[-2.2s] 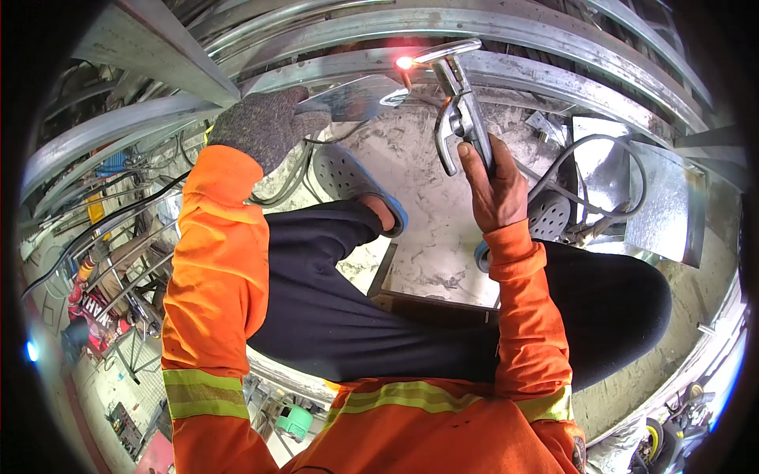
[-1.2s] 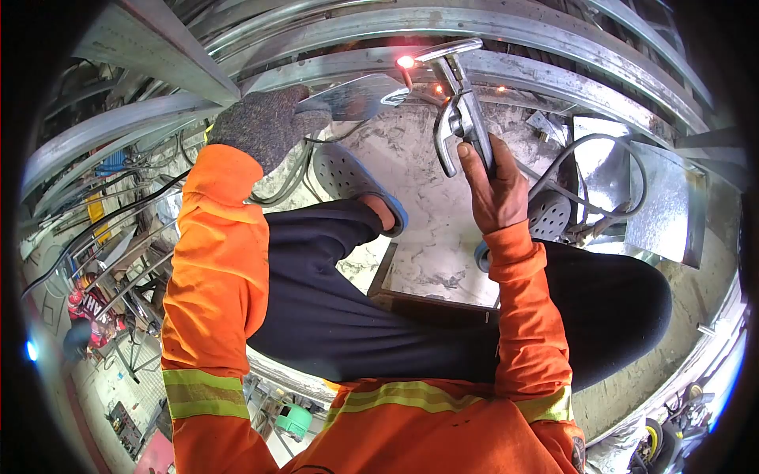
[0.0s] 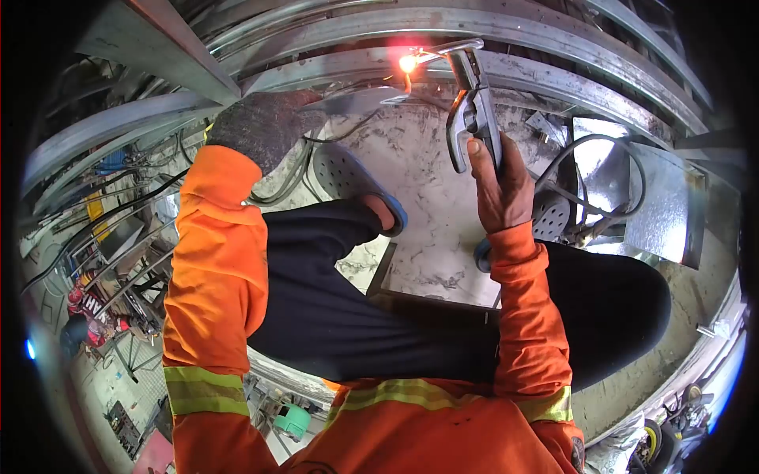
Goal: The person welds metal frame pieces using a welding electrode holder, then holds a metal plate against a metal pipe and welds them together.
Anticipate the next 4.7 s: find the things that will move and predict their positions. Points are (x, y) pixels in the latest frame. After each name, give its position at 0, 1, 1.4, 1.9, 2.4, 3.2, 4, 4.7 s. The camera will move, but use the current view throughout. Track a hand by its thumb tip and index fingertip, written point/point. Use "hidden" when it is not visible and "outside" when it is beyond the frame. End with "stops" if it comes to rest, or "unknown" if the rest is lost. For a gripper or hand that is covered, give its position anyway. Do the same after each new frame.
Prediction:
welding electrode holder: (473, 110) (462, 117) (468, 119) (463, 116) (469, 115) (467, 112) (509, 108) (525, 115)
small metal plate: (353, 101) (357, 97) (357, 97) (357, 96) (354, 97) (358, 99) (342, 109) (320, 85)
bent shiny metal pipe: (442, 50) (442, 50) (442, 50) (442, 50) (442, 50) (443, 51) (452, 78) (463, 80)
left hand: (321, 118)/(313, 101) (325, 123)/(303, 129) (321, 117)/(313, 126) (324, 122)/(311, 129) (319, 123)/(312, 129) (288, 117)/(311, 102) (284, 118)/(301, 94) (273, 95)/(278, 66)
right hand: (469, 149)/(482, 134) (463, 155)/(477, 145) (470, 156)/(475, 138) (466, 152)/(476, 143) (467, 154)/(479, 139) (466, 151)/(480, 136) (502, 141)/(497, 144) (515, 148)/(513, 151)

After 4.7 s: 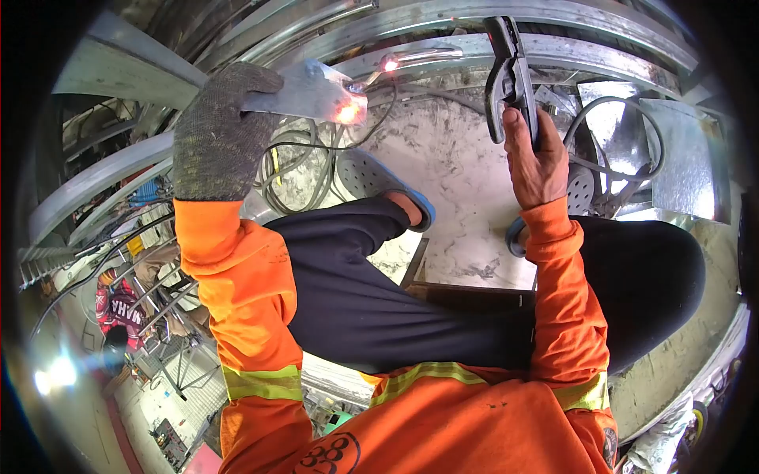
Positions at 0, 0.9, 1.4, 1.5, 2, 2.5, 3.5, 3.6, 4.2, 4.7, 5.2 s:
welding electrode holder: (510, 82) (510, 87) (506, 88) (498, 87) (453, 89) (473, 77) (466, 79) (466, 79) (459, 89) stops
small metal plate: (310, 92) (316, 84) (310, 73) (308, 73) (303, 93) (323, 73) (322, 73) (322, 73) (325, 77) (324, 76) (312, 77)
bent shiny metal pipe: (420, 57) (426, 54) (415, 43) (412, 43) (394, 46) (405, 38) (415, 46) (415, 46) (407, 44) stops
left hand: (272, 108)/(270, 83) (278, 49)/(277, 52) (249, 58)/(260, 17) (246, 62)/(256, 23) (250, 58)/(251, 84) (265, 73)/(275, 74) (264, 50)/(262, 55) (263, 51)/(262, 55) (270, 99)/(276, 56) (270, 95)/(278, 55) (277, 84)/(271, 57)
right hand: (507, 115)/(510, 121) (508, 123)/(511, 119) (507, 124)/(510, 120) (496, 126)/(499, 120) (458, 125)/(463, 120) (474, 111)/(477, 114) (470, 119)/(476, 112) (470, 119)/(476, 112) (463, 127)/(470, 119) stops

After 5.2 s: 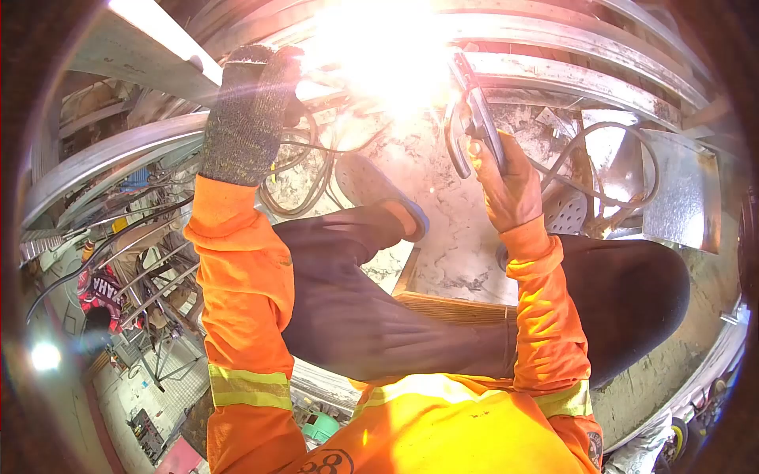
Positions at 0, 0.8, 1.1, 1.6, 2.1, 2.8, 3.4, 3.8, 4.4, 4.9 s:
left hand: (295, 86)/(292, 56) (283, 105)/(296, 53) (280, 94)/(303, 52) (287, 70)/(279, 63) (294, 62)/(285, 63) (286, 92)/(283, 69) (288, 97)/(296, 61) (294, 68)/(287, 66) (286, 84)/(289, 61) (281, 93)/(303, 53)

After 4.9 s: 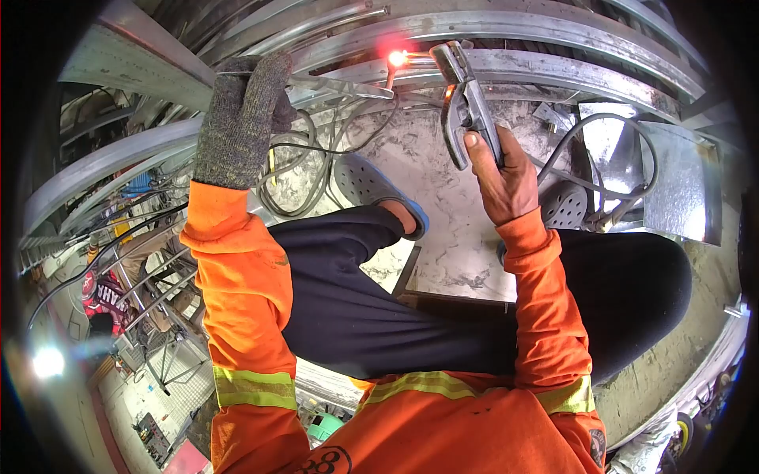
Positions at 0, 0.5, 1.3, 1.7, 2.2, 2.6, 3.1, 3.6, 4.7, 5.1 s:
welding electrode holder: (466, 105) (464, 106) (467, 101) (461, 103) (457, 106) (455, 106) (462, 102) (459, 105) (471, 103) (484, 102)
small metal plate: (331, 85) (332, 85) (329, 84) (329, 83) (328, 84) (329, 85) (328, 85) (329, 86) (331, 93) (309, 72)
left hand: (273, 95)/(293, 55) (275, 94)/(275, 56) (278, 68)/(272, 68) (279, 70)/(276, 68) (270, 84)/(280, 67) (273, 88)/(282, 65) (276, 73)/(274, 69) (275, 66)/(273, 74) (286, 85)/(276, 79) (293, 78)/(277, 65)

